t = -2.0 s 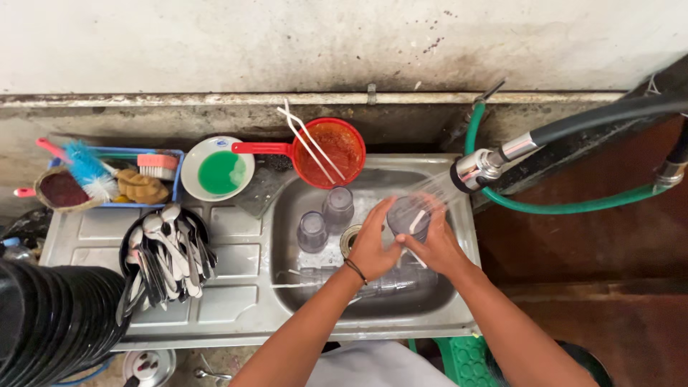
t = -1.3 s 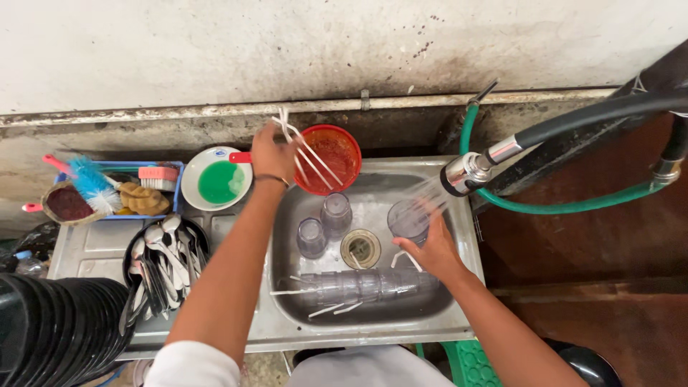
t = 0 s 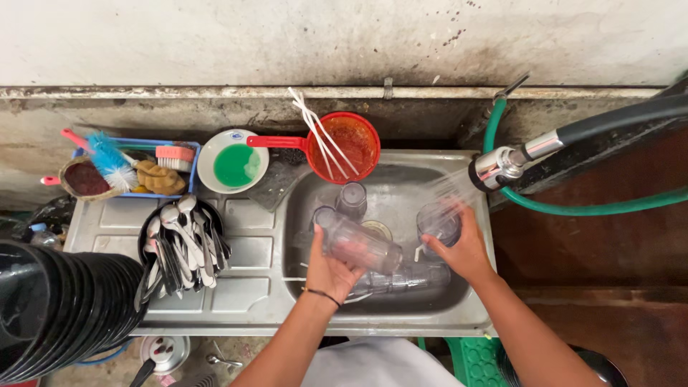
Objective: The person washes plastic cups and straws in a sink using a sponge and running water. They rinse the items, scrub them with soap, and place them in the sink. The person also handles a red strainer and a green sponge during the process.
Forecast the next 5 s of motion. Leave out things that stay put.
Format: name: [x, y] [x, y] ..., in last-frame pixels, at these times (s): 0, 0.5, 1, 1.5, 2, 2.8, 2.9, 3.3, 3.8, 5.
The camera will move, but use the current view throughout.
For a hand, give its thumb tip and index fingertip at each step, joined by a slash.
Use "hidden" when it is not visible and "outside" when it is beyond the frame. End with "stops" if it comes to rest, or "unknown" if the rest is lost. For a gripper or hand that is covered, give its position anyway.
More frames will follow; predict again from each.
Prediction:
clear plastic cup: [359, 241] [326, 213] [323, 224] stops
clear plastic cup: hidden hidden [431, 235] [436, 240] [405, 237] [436, 231] [437, 233] [423, 232] [402, 225] [380, 207]
clear plastic cup: hidden hidden hidden hidden hidden hidden hidden hidden [440, 231] [427, 247]
white bendy straw: hidden hidden hidden [457, 255] [430, 250] [329, 143] [341, 153] [326, 169] stops
white bendy straw: hidden [421, 261] hidden hidden hidden [411, 251] [410, 251] hidden hidden [400, 260]
left hand: [314, 227]/[351, 230] [306, 224]/[344, 222] [415, 248]/[412, 217] [435, 272]/[438, 233] [422, 253]/[417, 241] [334, 126]/[319, 119] [337, 133]/[322, 112] [436, 264]/[410, 206] [397, 217]/[383, 202] [402, 249]/[399, 235]
right hand: [424, 238]/[448, 200] [421, 248]/[437, 205] [423, 257]/[442, 210] [458, 242]/[442, 215] [447, 275]/[427, 226] [423, 253]/[451, 214] [423, 253]/[452, 214] [416, 257]/[433, 212] [426, 250]/[451, 208] [415, 261]/[441, 222]

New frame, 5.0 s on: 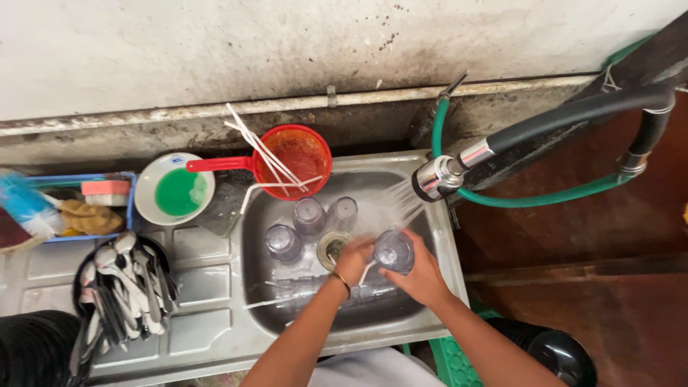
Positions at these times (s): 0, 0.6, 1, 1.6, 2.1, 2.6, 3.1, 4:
clear plastic cup: [393, 252] [381, 237] [379, 235] [347, 202] [345, 216] [345, 216] hidden hidden
clear plastic cup: hidden hidden hidden [356, 266] [373, 233] [405, 239] [381, 214] [347, 213]
white bendy straw: [367, 272] [370, 275] [368, 272] [339, 282] [344, 234] [249, 138] [262, 146] hidden
left hand: [370, 256]/[366, 242] [366, 278]/[363, 243] [393, 280]/[375, 242] [370, 288]/[339, 248] [373, 252]/[349, 217] [255, 132]/[270, 135] [270, 150]/[261, 139] [294, 301]/[289, 290]
right hand: [381, 271]/[403, 227] [369, 257]/[388, 211] [377, 194]/[367, 203] [360, 199]/[353, 213] [379, 268]/[383, 220] [403, 255]/[425, 219] [386, 228]/[407, 201] [332, 313]/[321, 268]

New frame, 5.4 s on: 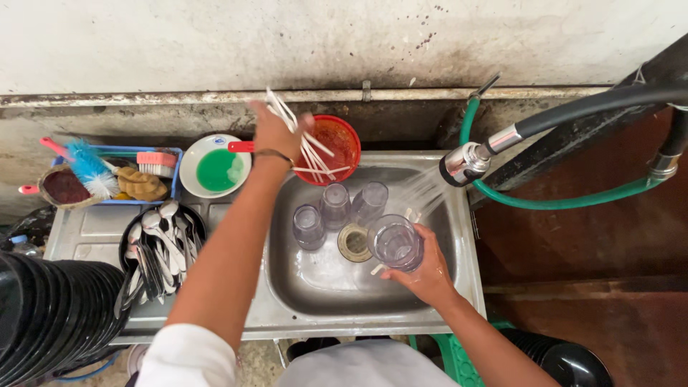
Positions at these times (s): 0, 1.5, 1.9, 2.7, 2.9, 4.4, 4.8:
stack of clear plastic cups: [394, 244] [439, 258] [423, 256] [418, 260] [415, 256] [416, 271] [410, 264]
clear plastic cup: [394, 242] [378, 197] [371, 197] stops
clear plastic cup: hidden hidden [423, 254] [418, 257] [415, 254] [306, 221] [306, 221]
white bendy straw: hidden [431, 227] [407, 233] [315, 133] stops
white bendy straw: hidden hidden [437, 225] [433, 227] [429, 225] [425, 233] [424, 231]
left hand: [312, 109]/[263, 97] [352, 194]/[392, 198] [427, 273]/[410, 234] [317, 124]/[296, 122] [384, 226]/[372, 199] [319, 231]/[345, 227] [418, 286]/[395, 241]
right hand: [384, 277]/[416, 226] [422, 271]/[463, 233] [411, 276]/[442, 233] [402, 280]/[433, 237] [402, 279]/[427, 234] [405, 298]/[424, 247] [399, 286]/[421, 242]

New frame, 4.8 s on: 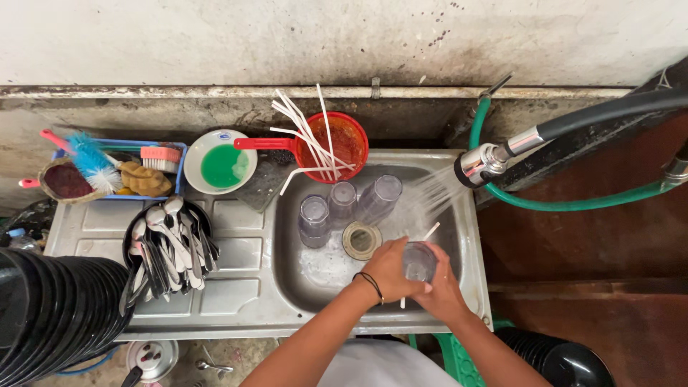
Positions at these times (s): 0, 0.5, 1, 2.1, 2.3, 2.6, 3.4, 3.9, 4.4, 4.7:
stack of clear plastic cups: [417, 264] [417, 262] [416, 259] [401, 266] [399, 266] [397, 265] [396, 254] [393, 261] [390, 268] [390, 268]
clear plastic cup: [417, 262] [416, 261] [416, 257] [369, 205] [359, 192] [345, 205] [351, 202] [352, 198] [346, 190] [348, 190]
white bendy straw: [403, 300] [388, 256] [291, 118] hidden hidden hidden hidden hidden hidden hidden
white bendy straw: hidden hidden [395, 273] [383, 269] [382, 271] [380, 268] [379, 248] hidden hidden hidden
left hand: [424, 287]/[401, 241] [382, 255]/[393, 244] [328, 138]/[302, 122] [332, 195]/[369, 198] [325, 187]/[354, 182] [327, 203]/[360, 201] [331, 198]/[362, 207] [338, 200]/[352, 208] [293, 177]/[305, 193] [279, 164]/[285, 168]
right hand: [405, 287]/[428, 242] [405, 281]/[434, 238] [400, 280]/[431, 236] [391, 281]/[413, 239] [389, 282]/[409, 240] [388, 281]/[405, 241] [400, 267]/[405, 244] [366, 229]/[377, 194] [340, 207]/[362, 164] [342, 208]/[361, 170]

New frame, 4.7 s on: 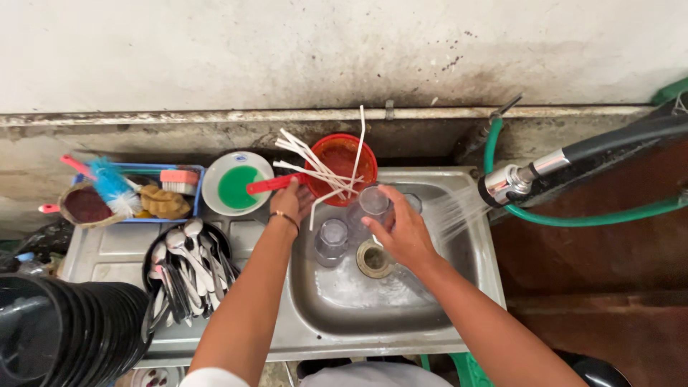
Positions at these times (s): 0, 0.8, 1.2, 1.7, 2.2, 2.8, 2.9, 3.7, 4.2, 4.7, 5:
stack of clear plastic cups: [414, 282] [420, 276] [422, 273] [408, 266] [389, 282] [388, 300] [390, 299] [398, 292] [415, 306] [394, 303] [403, 280]
clear plastic cup: hidden hidden hidden hidden [387, 279] [387, 296] [388, 295] [396, 286] [392, 275] [335, 230] [334, 235]
white bendy straw: hidden hidden [385, 244] [383, 245] [371, 277] [366, 288] [371, 267] [311, 173] hidden hidden hidden
white bendy straw: hidden hidden [419, 249] [419, 244] [418, 266] [406, 284] [408, 282] [428, 287] [424, 291] [420, 294] [423, 264]
left hand: [296, 179]/[301, 183] [295, 174]/[304, 178] [277, 202]/[287, 199] [360, 295]/[354, 282] [404, 303]/[371, 262] [379, 285]/[379, 276] [370, 263]/[375, 260] [408, 312]/[380, 262] [389, 281]/[372, 251] [305, 243]/[355, 239] [364, 254]/[373, 253]
right hand: [366, 223]/[384, 185] [376, 234]/[375, 212] [415, 267]/[422, 247] [416, 293]/[423, 253] [400, 307]/[399, 258] [383, 326]/[388, 270] [385, 322]/[392, 268] [395, 313]/[401, 268] [393, 319]/[391, 289] [393, 323]/[398, 276] [392, 296]/[404, 254]

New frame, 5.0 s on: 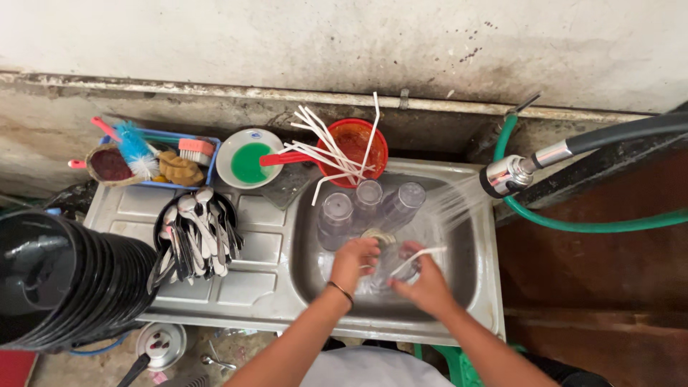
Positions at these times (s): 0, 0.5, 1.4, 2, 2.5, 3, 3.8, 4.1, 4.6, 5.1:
red plastic strainer: [350, 153] [350, 153] [350, 153] [355, 150] [356, 156] [358, 152] [179, 44] outside outside outside
stack of clear plastic cups: [400, 267] [429, 257] [429, 256] [439, 202] [416, 201] [409, 196] [409, 196] hidden hidden hidden
white bendy straw: [421, 255] [446, 227] [311, 99] hidden hidden hidden hidden hidden hidden hidden
left hand: [365, 239]/[374, 240] [445, 241]/[440, 227] [324, 109]/[308, 93] [298, 159]/[287, 139] [305, 162]/[289, 151] [307, 160]/[302, 171] [125, 110]/[131, 125] outside outside outside
right hand: [389, 282]/[404, 243] [421, 270]/[428, 233] [421, 270]/[441, 231] [453, 184]/[428, 195] [436, 199]/[425, 221] [434, 215]/[437, 212] [334, 201]/[319, 201] [189, 179]/[180, 174] [189, 162]/[188, 155] [157, 156]/[158, 149]

